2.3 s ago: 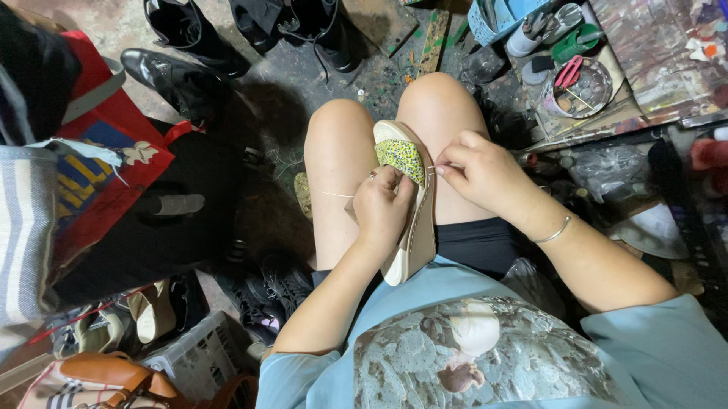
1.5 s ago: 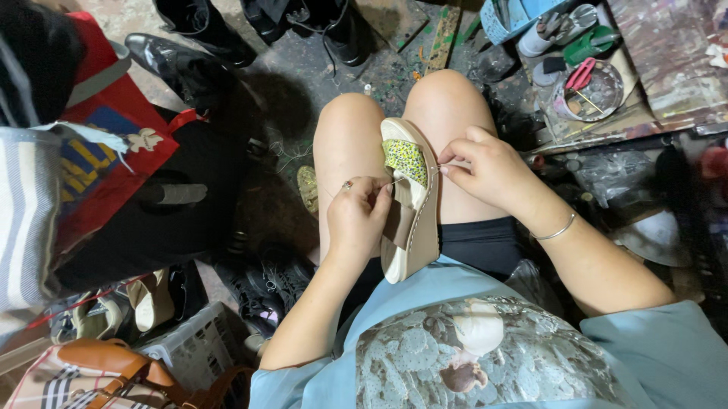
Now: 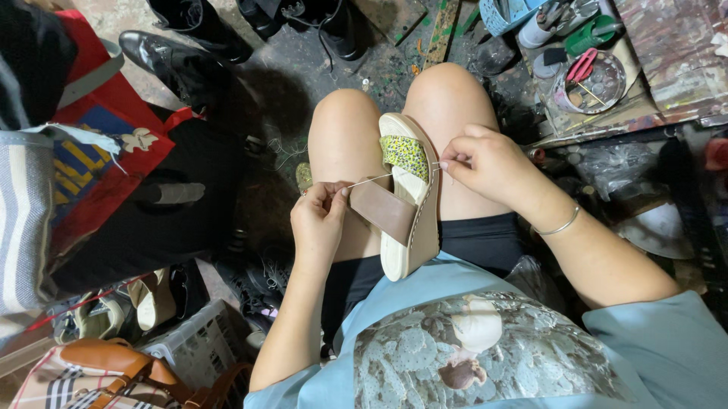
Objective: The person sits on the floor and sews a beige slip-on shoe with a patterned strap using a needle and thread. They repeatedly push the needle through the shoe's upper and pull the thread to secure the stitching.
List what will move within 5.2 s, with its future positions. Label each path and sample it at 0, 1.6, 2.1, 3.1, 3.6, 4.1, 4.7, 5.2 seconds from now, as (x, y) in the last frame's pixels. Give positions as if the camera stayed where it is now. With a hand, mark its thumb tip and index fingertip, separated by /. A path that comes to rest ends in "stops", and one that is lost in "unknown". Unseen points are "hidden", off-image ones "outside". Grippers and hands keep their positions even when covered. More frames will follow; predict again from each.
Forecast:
white sewing thread: (369, 180) (452, 171) (357, 179) (342, 182) (404, 179) (360, 164) (346, 185) (351, 182)
left hand: (345, 190)/(344, 190) (349, 191)/(346, 191) (315, 189)/(312, 198) (279, 175)/(274, 178) (404, 183)/(403, 177) (332, 166)/(326, 166) (257, 188)/(253, 182) (325, 192)/(320, 188)
right hand: (446, 167)/(449, 161) (686, 169)/(707, 168) (423, 190)/(445, 182) (419, 195)/(445, 190) (421, 196)/(445, 189) (422, 195)/(445, 189) (423, 195)/(446, 188) (425, 190)/(451, 185)

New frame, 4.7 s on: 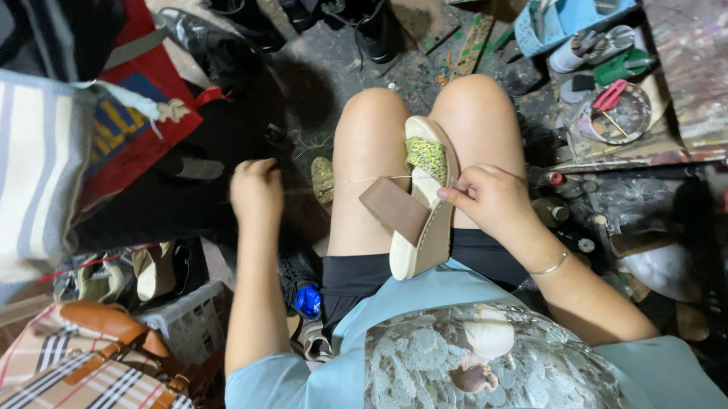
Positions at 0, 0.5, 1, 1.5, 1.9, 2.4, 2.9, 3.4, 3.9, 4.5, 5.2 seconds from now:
wooden-handled stitching awl: hidden hidden hidden hidden hidden hidden hidden hidden hidden (496, 164) (514, 175)
white sewing thread: (362, 180) (371, 175) (373, 175) (375, 174) (374, 179) (374, 174) (372, 164) (357, 168) (463, 183) (395, 175) (392, 175)
left hand: (275, 171)/(271, 165) (345, 182)/(340, 177) (350, 177)/(347, 174) (339, 176)/(337, 171) (341, 188)/(342, 183) (340, 177)/(341, 175) (335, 158)/(335, 159) (301, 170)/(300, 171) (372, 185)/(368, 178) (441, 220)/(432, 192) (437, 218)/(433, 193)
right hand: (440, 196)/(464, 193) (443, 193)/(469, 190) (444, 189)/(467, 187) (439, 189)/(464, 186) (440, 189)/(465, 186) (438, 189)/(464, 186) (435, 192)/(462, 188) (447, 193)/(469, 190) (563, 146)/(574, 144) (500, 180)/(474, 158) (517, 181)/(474, 176)

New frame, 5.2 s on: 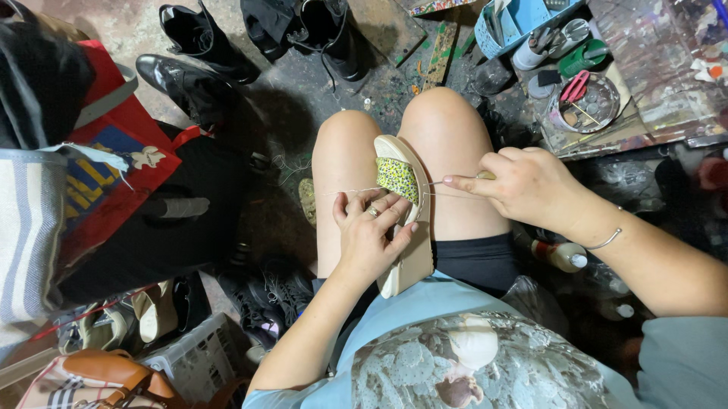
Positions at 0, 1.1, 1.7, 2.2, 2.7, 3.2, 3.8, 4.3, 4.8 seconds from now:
wooden-handled stitching awl: (478, 177) (459, 182) (456, 179) (448, 179) (441, 181) hidden hidden hidden (511, 170)
white sewing thread: (364, 190) (438, 195) (437, 195) (428, 193) hidden hidden (380, 205) (365, 201) (353, 198)
left hand: (414, 226)/(407, 202) (402, 231)/(396, 207) (406, 229)/(400, 205) (404, 227)/(399, 205) (406, 227)/(401, 205) (398, 195)/(394, 190) (345, 213)/(346, 216) (327, 201)/(324, 197) (319, 206)/(322, 202)
right hand: (483, 182)/(440, 183) (477, 192)/(440, 187) (475, 188)/(440, 183) (462, 191)/(423, 187) (448, 190)/(417, 189) (436, 187)/(440, 180) (435, 190)/(441, 182) (434, 185)/(437, 175) (435, 183)/(436, 174)

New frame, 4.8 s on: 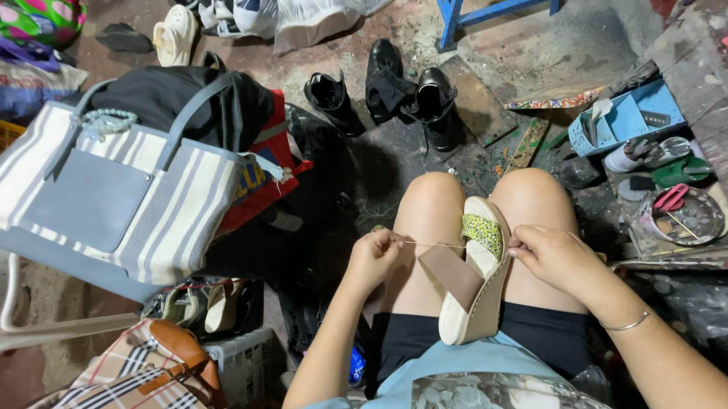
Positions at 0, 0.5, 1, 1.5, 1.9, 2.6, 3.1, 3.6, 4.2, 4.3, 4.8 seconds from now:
beige wedge sandal with patterned strap: (475, 270) (474, 272) (474, 271) (477, 270) (480, 270) (485, 273) (486, 278) (485, 275) (495, 274) (495, 275) (492, 285)
wooden-handled stitching awl: (594, 257) (592, 259) (566, 256) (540, 253) (520, 251) (601, 259) (602, 261) (613, 266) (626, 272) (622, 276) (621, 270)
white sewing thread: (432, 244) (429, 235) (431, 240) (476, 252) (479, 256) (415, 250) (415, 249) (416, 248) (427, 247) (428, 247) (463, 247)
left hand: (401, 243)/(404, 241) (392, 226)/(391, 225) (387, 221)/(382, 217) (472, 257)/(473, 251) (470, 258)/(461, 255) (479, 250)/(479, 256) (485, 255)/(486, 253) (485, 261)/(485, 254) (496, 262)/(499, 257) (499, 261)/(498, 257) (493, 271)/(498, 267)
right hand: (512, 251)/(515, 243) (508, 252)/(512, 245) (513, 253)/(513, 244) (518, 254)/(519, 246) (520, 256)/(521, 249) (524, 258)/(526, 255) (524, 259)/(529, 258) (523, 258)/(527, 255) (541, 260)/(540, 260) (537, 260)/(536, 258) (531, 262)/(525, 258)

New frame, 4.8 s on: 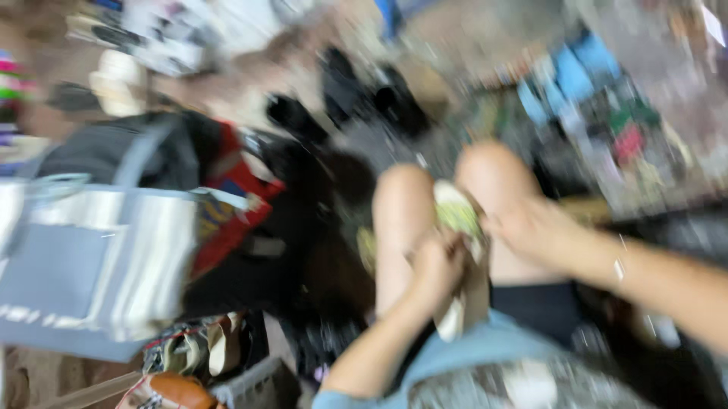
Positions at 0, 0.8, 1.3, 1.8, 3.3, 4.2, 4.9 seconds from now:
beige wedge sandal with patterned strap: (464, 259) (449, 246) (446, 242) (453, 249) stops
wooden-handled stitching awl: (578, 211) (598, 199) (584, 195) (567, 213) (511, 211) (564, 204) (546, 203)
white sewing thread: (425, 231) (482, 215) (474, 214) (471, 219) (383, 228) stops
left hand: (461, 246)/(466, 240) (450, 227)/(447, 226) (444, 226)/(437, 226) (427, 230)/(422, 235) (463, 257)/(455, 232) stops
right hand: (494, 227)/(488, 224) (524, 216)/(512, 211) (498, 251)/(518, 233) (471, 237)/(500, 221) (518, 223)/(485, 213) (489, 222)/(485, 218) (477, 221)/(480, 218)

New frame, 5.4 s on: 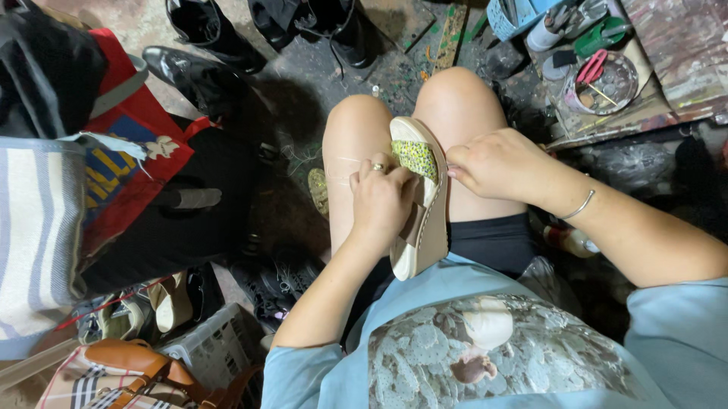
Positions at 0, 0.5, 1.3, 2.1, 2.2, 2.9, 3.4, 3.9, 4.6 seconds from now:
wooden-handled stitching awl: hidden hidden hidden hidden hidden (534, 152) (531, 155) (548, 151) (557, 141)
white sewing thread: (344, 176) (361, 195) (389, 182) (400, 174) (393, 177) (348, 197) (350, 194) (356, 193) (360, 192)
left hand: (415, 181)/(409, 180) (323, 207)/(319, 202) (368, 188)/(371, 178) (391, 180)/(395, 187) (400, 186)/(402, 186) (419, 179)/(417, 176) (423, 189)/(419, 176) (422, 184)/(424, 180) (427, 180)/(423, 179)
right hand: (450, 173)/(465, 168) (452, 171)/(463, 168) (451, 176)/(457, 171) (450, 175)/(456, 167) (449, 173)/(455, 167) (454, 174)/(461, 172) (452, 172)/(454, 165) (462, 170)/(465, 168) (470, 164)/(466, 167)

